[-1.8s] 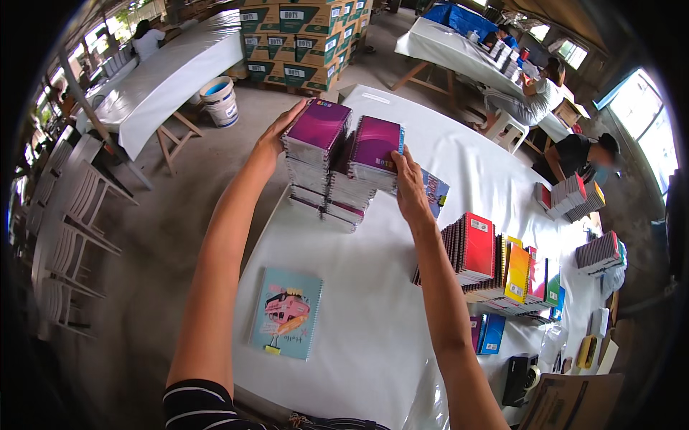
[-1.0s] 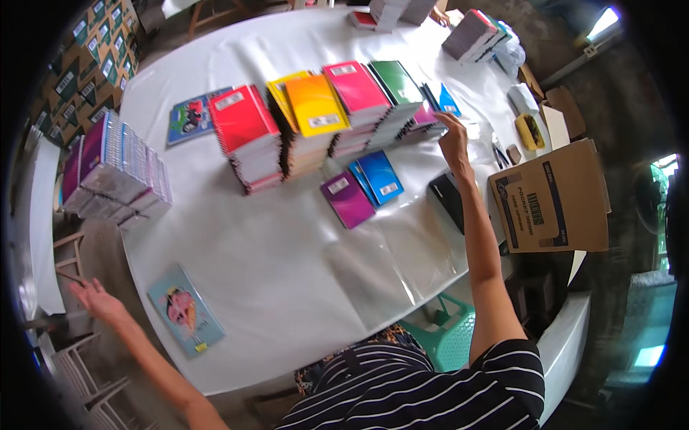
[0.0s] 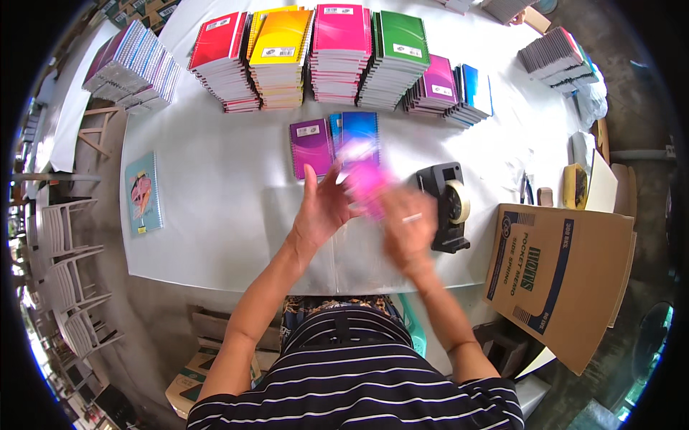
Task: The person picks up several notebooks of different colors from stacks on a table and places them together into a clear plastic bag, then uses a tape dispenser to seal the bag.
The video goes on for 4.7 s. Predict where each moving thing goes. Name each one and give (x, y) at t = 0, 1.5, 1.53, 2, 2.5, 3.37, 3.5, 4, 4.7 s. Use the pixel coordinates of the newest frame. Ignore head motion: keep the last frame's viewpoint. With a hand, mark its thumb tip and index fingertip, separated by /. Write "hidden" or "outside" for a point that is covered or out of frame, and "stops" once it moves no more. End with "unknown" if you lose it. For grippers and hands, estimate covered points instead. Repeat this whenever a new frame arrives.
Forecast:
purple spiral notebook: (366, 181) (261, 206) (263, 206) hidden hidden hidden hidden hidden hidden
blue spiral notebook: (360, 129) (279, 186) (281, 186) (344, 160) (343, 182) (340, 169) (342, 175) (321, 170) hidden
green spiral notebook: (404, 38) (404, 38) (404, 38) (401, 31) (310, 142) (319, 183) (323, 182) (313, 145) hidden
yellow spiral notebook: (280, 38) (280, 38) (280, 38) (280, 38) (280, 38) (271, 180) (288, 171) (284, 134) (256, 94)
pink spiral notebook: (340, 28) (340, 28) (340, 28) (340, 28) (340, 28) (340, 28) (340, 28) (343, 27) (266, 135)
left hand: (304, 166)/(352, 163) (250, 170)/(274, 170) (251, 170)/(277, 169) (297, 134)/(315, 131) (308, 127)/(323, 124) (273, 139)/(305, 143) (256, 132)/(297, 136) (261, 129)/(285, 118) (244, 128)/(262, 118)
right hand: (393, 214)/(381, 188) (324, 163)/(317, 142) (320, 170)/(311, 150) (401, 65)/(399, 43) (323, 135)/(319, 107) (275, 143)/(271, 152) (280, 135)/(275, 143) (361, 53)/(349, 37) (287, 51)/(270, 41)

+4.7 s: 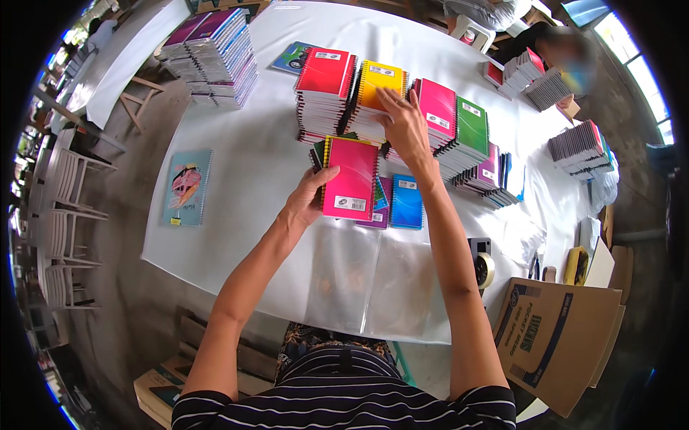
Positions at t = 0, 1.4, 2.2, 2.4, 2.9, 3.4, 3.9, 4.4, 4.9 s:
pink spiral notebook: (351, 180) (337, 229) (326, 225) (335, 235) (375, 263) (419, 272) hidden hidden hidden
yellow spiral notebook: (381, 86) (326, 140) (318, 145) (334, 152) (373, 169) (430, 195) (437, 254) hidden hidden
red spiral notebook: (324, 71) (340, 184) (325, 185) (350, 219) (386, 241) (431, 246) hidden hidden hidden
red spiral notebook: hidden (327, 72) (324, 71) (332, 162) (367, 217) (404, 231) (384, 290) hidden hidden
blue spiral notebook: (516, 177) (516, 177) (516, 177) (516, 177) (516, 177) (537, 189) (409, 287) (369, 292) (370, 300)
left hand: (336, 166)/(346, 161) (316, 172)/(337, 171) (302, 176)/(319, 173) (318, 181)/(332, 176) (334, 190)/(372, 199) (388, 214)/(405, 216) (401, 291)/(407, 226) (365, 301)/(351, 237) (357, 299)/(360, 256)
right hand: (387, 109)/(376, 95) (370, 157)/(339, 152) (346, 91)/(333, 79) (355, 135)/(352, 132) (400, 187)/(388, 182) (535, 194)/(542, 200) (405, 286)/(411, 254) (362, 301)/(385, 255) (366, 299)/(384, 270)

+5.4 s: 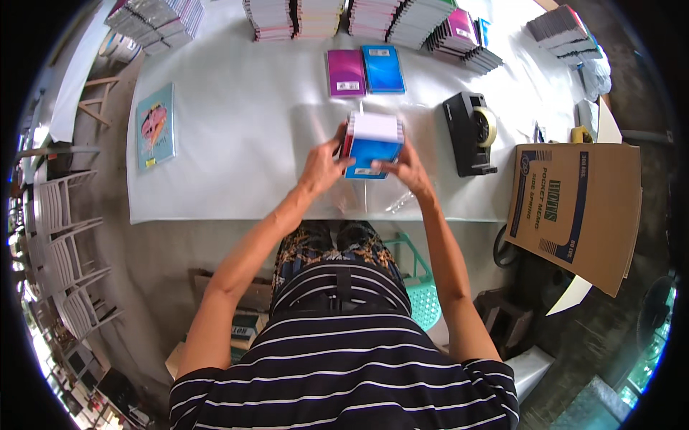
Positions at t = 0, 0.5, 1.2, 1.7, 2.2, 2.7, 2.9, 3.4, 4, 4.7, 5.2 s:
clear plastic bag: (364, 172) (364, 172) (372, 161) (373, 160) (374, 156) (373, 157) stops
left hand: (353, 159)/(345, 130) (361, 148)/(353, 142) (336, 144)/(327, 136) (341, 147)/(333, 132) (374, 144)/(350, 119) (377, 155)/(350, 124) (377, 153)/(348, 123) (369, 158)/(345, 125) (360, 149)/(337, 129) (365, 156)/(340, 131) (357, 155)/(335, 133)
right hand: (372, 162)/(383, 128) (370, 150)/(385, 146) (423, 176)/(439, 177) (432, 177)/(438, 177) (379, 175)/(382, 171) (382, 178)/(399, 168) (373, 178)/(395, 169) (442, 180)/(451, 180) (381, 159)/(383, 156) (452, 173)/(452, 165) (438, 196)/(433, 182)

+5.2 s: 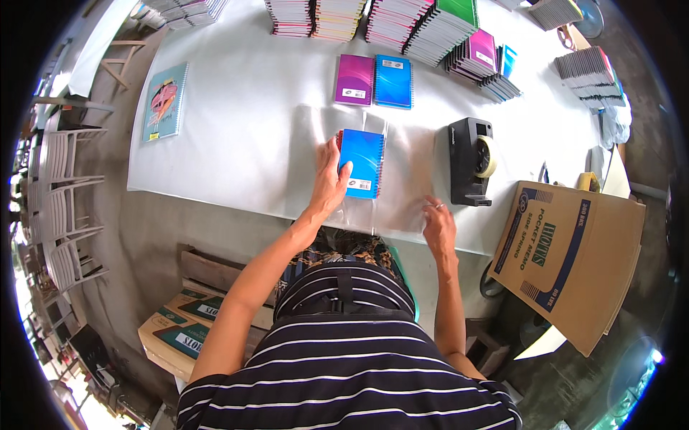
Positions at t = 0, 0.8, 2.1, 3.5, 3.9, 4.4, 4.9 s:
left hand: (350, 164)/(332, 139) (347, 159)/(332, 134) (315, 162)/(339, 139) (337, 170)/(391, 149) (355, 152)/(371, 155) (359, 157)/(380, 158) (359, 158)/(382, 157)
right hand: (427, 218)/(423, 204) (380, 185)/(364, 171) (350, 174)/(351, 172) (341, 186)/(349, 184) (351, 183)/(352, 180) (378, 196)/(354, 174) (386, 198)/(365, 176)

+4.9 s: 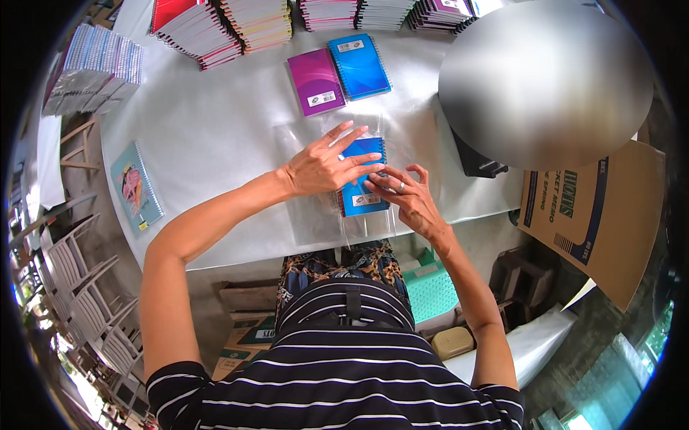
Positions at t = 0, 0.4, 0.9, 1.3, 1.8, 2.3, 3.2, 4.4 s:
blue spiral notebook: (363, 176) (363, 177) (357, 174) (353, 171) (360, 170) (361, 172) (359, 172) (382, 195)
clear plastic bag: (362, 180) (363, 181) (357, 179) (355, 175) (362, 174) (362, 178) (360, 177) (382, 195)
left hand: (355, 172)/(379, 163) (362, 173)/(383, 163) (352, 168)/(389, 115) (346, 168)/(380, 107) (352, 166)/(386, 104) (357, 169)/(383, 101) (355, 168)/(308, 117) (328, 209)/(327, 186)
right hand: (397, 197)/(368, 186) (396, 202)/(360, 192) (436, 179)/(425, 173) (495, 156)/(491, 157) (495, 184)/(490, 185) (361, 182)/(372, 176) (362, 178)/(387, 157) (436, 209)/(439, 182)

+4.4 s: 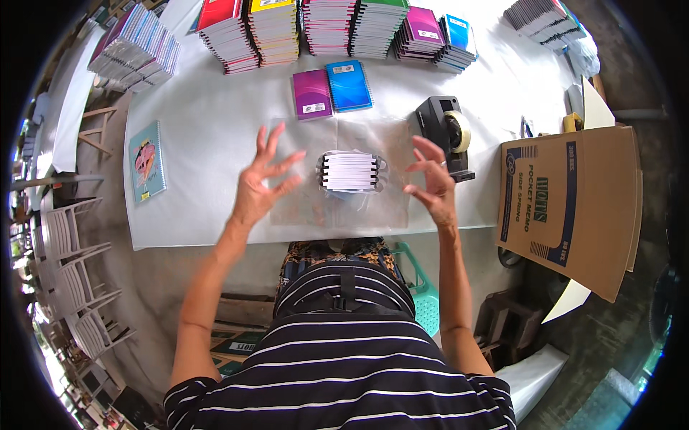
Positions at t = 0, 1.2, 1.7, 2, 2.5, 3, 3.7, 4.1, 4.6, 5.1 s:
clear plastic bag: (350, 177) (354, 175) (355, 174) (354, 173) (355, 172) (354, 169) (354, 164) (357, 171) stops
left hand: (303, 185)/(305, 163) (328, 151)/(314, 115) (329, 189)/(342, 172) (335, 187)/(348, 168) (338, 185)/(349, 168) (347, 173)/(353, 162) (343, 162)/(362, 149) (334, 183)/(364, 155) (328, 180)/(361, 157) (325, 180)/(355, 157)
right hand: (398, 194)/(403, 173) (386, 158)/(392, 131) (371, 196)/(377, 165) (360, 199)/(361, 171) (362, 195)/(365, 170) (364, 174)/(367, 165) (371, 166)/(366, 152) (378, 167)/(365, 160) (471, 168)/(468, 172) (451, 189)/(454, 193)

